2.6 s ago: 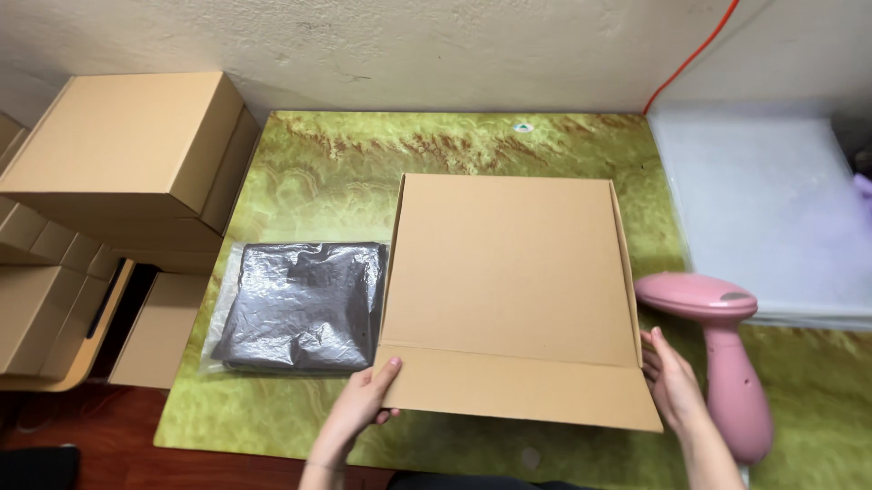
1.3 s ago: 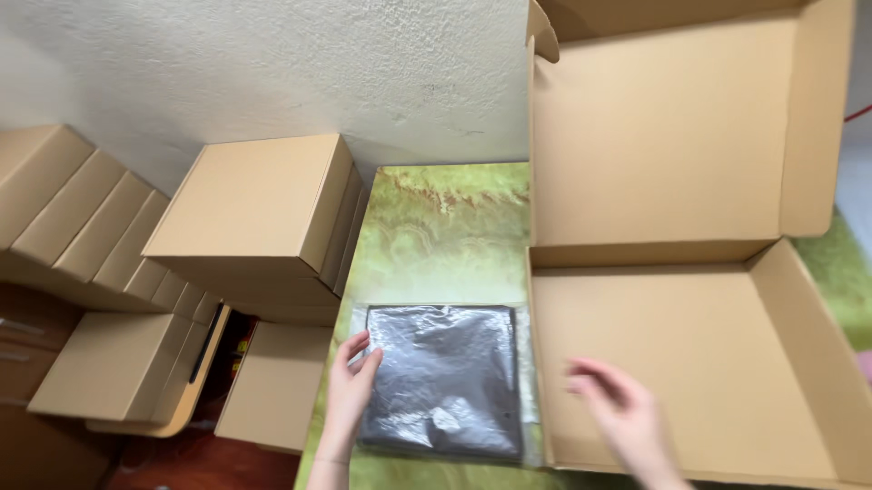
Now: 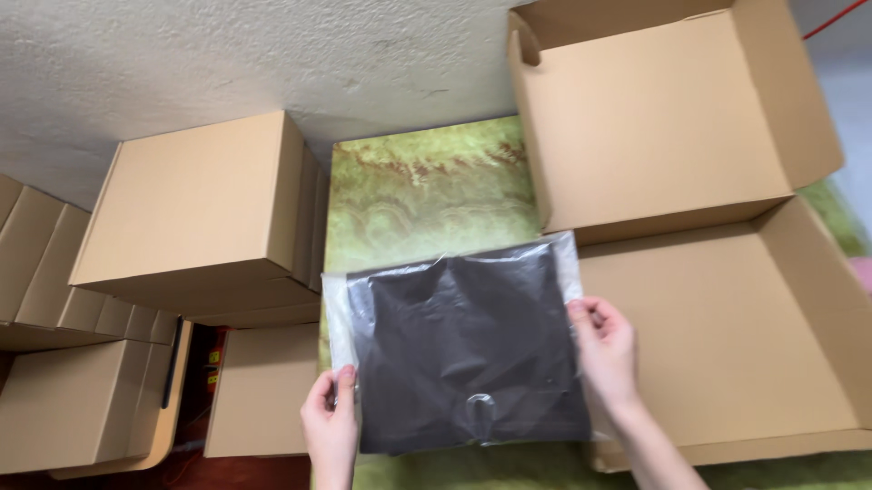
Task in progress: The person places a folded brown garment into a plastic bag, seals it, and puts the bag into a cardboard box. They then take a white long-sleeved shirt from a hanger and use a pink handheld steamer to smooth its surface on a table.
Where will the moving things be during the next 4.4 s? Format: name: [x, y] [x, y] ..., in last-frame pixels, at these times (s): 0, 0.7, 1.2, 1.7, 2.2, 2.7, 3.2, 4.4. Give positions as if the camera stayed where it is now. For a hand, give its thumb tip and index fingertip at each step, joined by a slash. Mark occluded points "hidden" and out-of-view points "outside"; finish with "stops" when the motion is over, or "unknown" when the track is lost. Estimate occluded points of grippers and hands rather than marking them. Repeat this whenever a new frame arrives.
cardboard mailer box: [674, 231] [674, 231] [702, 237] [682, 240] [685, 242] [657, 248] [676, 290] [673, 312]
brown garment in clear plastic bag: [463, 347] [729, 332] [753, 341] [753, 341] [753, 341] [753, 341] hidden hidden
left hand: [347, 370]/[356, 384] [581, 345]/[564, 350] [561, 359]/[543, 355] [538, 169]/[507, 168] [522, 210]/[524, 236] [510, 273]/[511, 293] [512, 343]/[520, 338] [541, 404]/[516, 384]
right hand: [575, 305]/[570, 307] [784, 307]/[790, 299] [860, 352]/[861, 294] [832, 346]/[825, 320] [823, 342]/[817, 324] [786, 319]/[777, 304] [786, 293]/[763, 283] [811, 359]/[796, 334]

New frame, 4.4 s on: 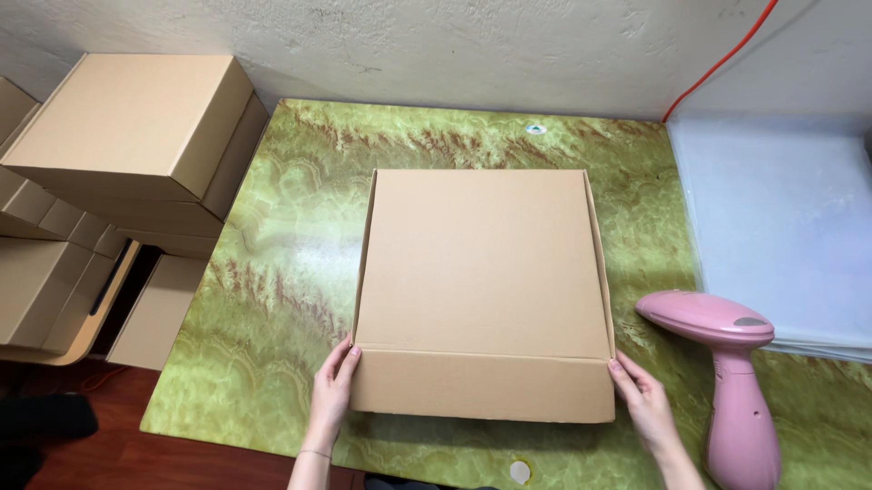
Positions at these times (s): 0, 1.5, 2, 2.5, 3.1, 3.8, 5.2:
cardboard mailer box: [482, 293] [495, 258] [500, 248] [411, 293] [281, 353] [89, 348] [183, 313]
left hand: [356, 350]/[352, 335] [240, 278]/[286, 225] [299, 255]/[290, 209] [174, 349]/[192, 299] [84, 468]/[112, 445] outside [102, 352]/[117, 344]
right hand: [611, 368]/[617, 349] [814, 234]/[728, 190] [701, 236]/[708, 195] [578, 319]/[581, 266] [384, 432]/[402, 417] [194, 368]/[218, 349] [205, 348]/[231, 351]

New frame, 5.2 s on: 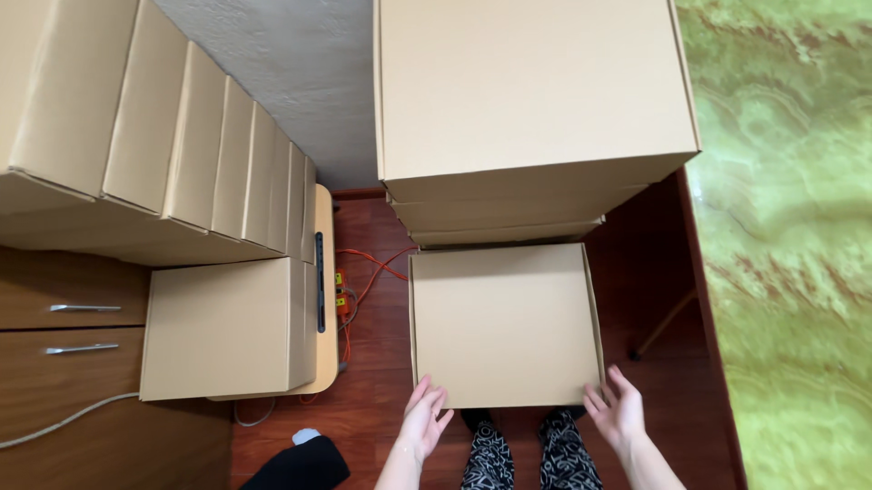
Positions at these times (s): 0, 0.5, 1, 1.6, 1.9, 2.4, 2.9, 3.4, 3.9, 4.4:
left hand: [441, 392]/[429, 375] [449, 347]/[445, 324] [623, 390]/[611, 347] outside outside outside outside outside unknown
right hand: [611, 372]/[613, 365] [713, 399]/[695, 372] outside outside outside outside outside unknown

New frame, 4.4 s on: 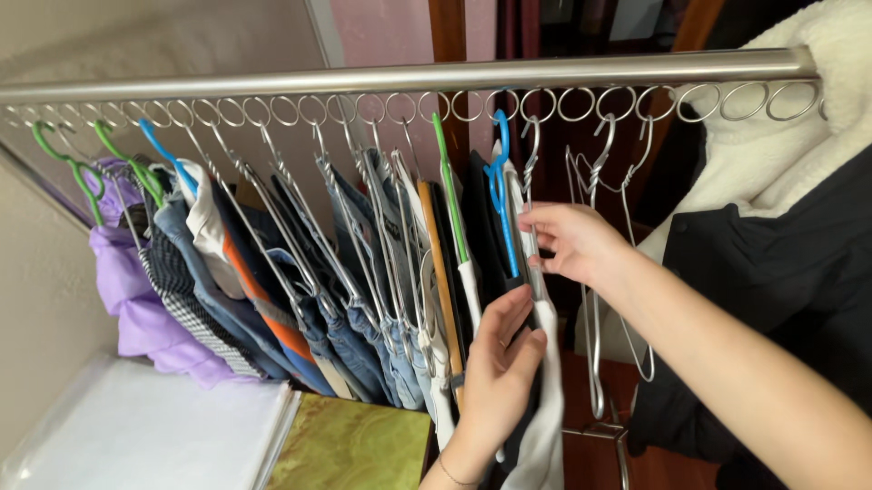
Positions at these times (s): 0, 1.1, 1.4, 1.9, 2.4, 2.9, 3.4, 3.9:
white long-sleeved shirt: [542, 402] [582, 391] [550, 434] [533, 443] [557, 462] outside outside outside
silver metal hanger: [525, 218] [590, 327] [674, 309] [574, 264] [520, 262] stops
left hand: [537, 334]/[527, 293] outside/[603, 487] [554, 365]/[540, 397] [548, 362]/[530, 396] [588, 383]/[563, 422] [655, 441]/outside outside outside
right hand: [519, 221]/[517, 210] [548, 267]/[543, 272] [571, 255]/[576, 266] [534, 182]/[546, 198] [679, 238]/[657, 224] [670, 489]/[650, 461] outside outside

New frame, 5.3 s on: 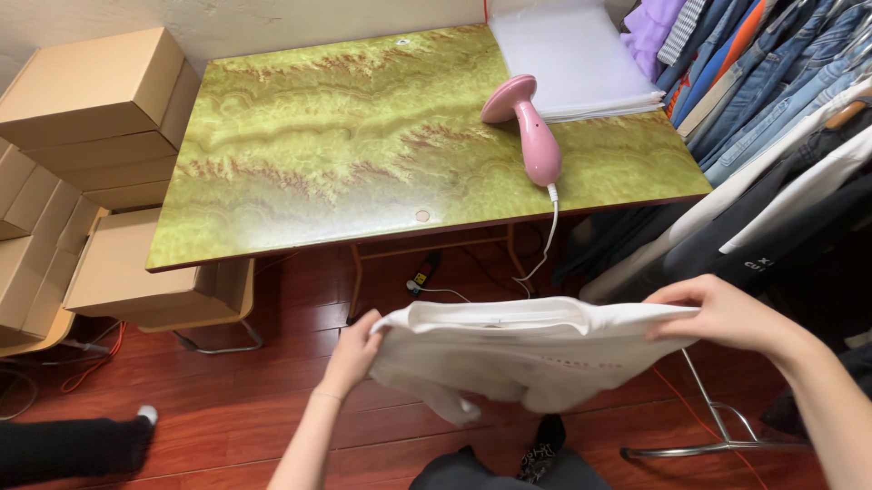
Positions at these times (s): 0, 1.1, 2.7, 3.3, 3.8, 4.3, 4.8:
white long-sleeved shirt: [511, 357] [382, 325] [364, 156] [373, 153] [351, 135] [359, 166] [349, 152]
left hand: [384, 327]/[378, 338] [57, 375]/[65, 359] [106, 23]/[105, 31] [241, 67]/[231, 67] [315, 105]/[308, 90] [325, 192]/[319, 170] [326, 194]/[321, 181]
right hand: [652, 338]/[638, 322] [626, 209]/[631, 230] outside [460, 44]/[474, 48] [437, 39]/[442, 33] [509, 202]/[533, 187] [501, 64]/[500, 68]

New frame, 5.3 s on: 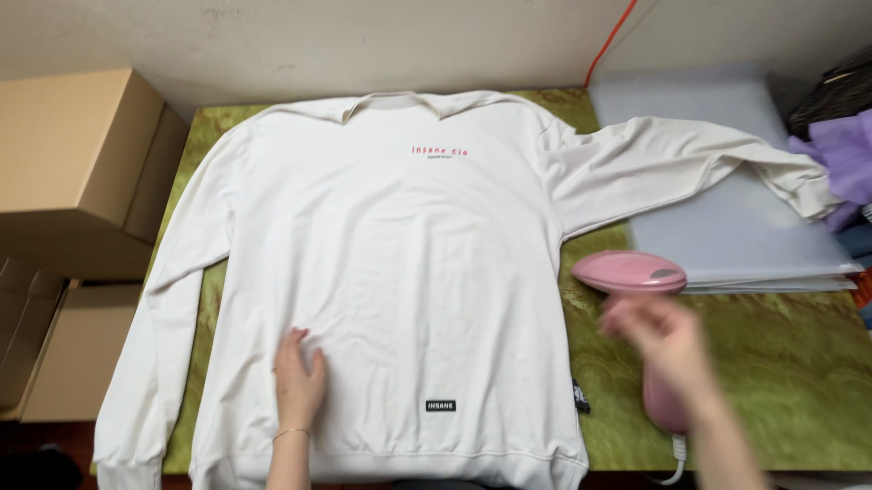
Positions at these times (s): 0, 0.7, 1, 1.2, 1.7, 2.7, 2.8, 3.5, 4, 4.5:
white long-sleeved shirt: [395, 286] [411, 297] [405, 295] [407, 295] [414, 304] [415, 255] [415, 249] [400, 231] [406, 278] [406, 292]
left hand: [316, 352]/[305, 331] [208, 440]/[202, 442] [214, 446]/[204, 443] [214, 442]/[206, 444] [206, 457]/[197, 463] [356, 156]/[348, 140] [359, 144]/[351, 127] [409, 220]/[406, 190] [277, 346]/[254, 317] [255, 411]/[235, 375]
right hand: [616, 315]/[611, 310] [608, 441]/[627, 447] [559, 435]/[594, 409] [539, 423]/[583, 404] [595, 426]/[623, 435] [457, 148]/[462, 135] [455, 137]/[458, 119] [418, 253]/[406, 220] [543, 367]/[562, 349] [484, 400]/[513, 376]

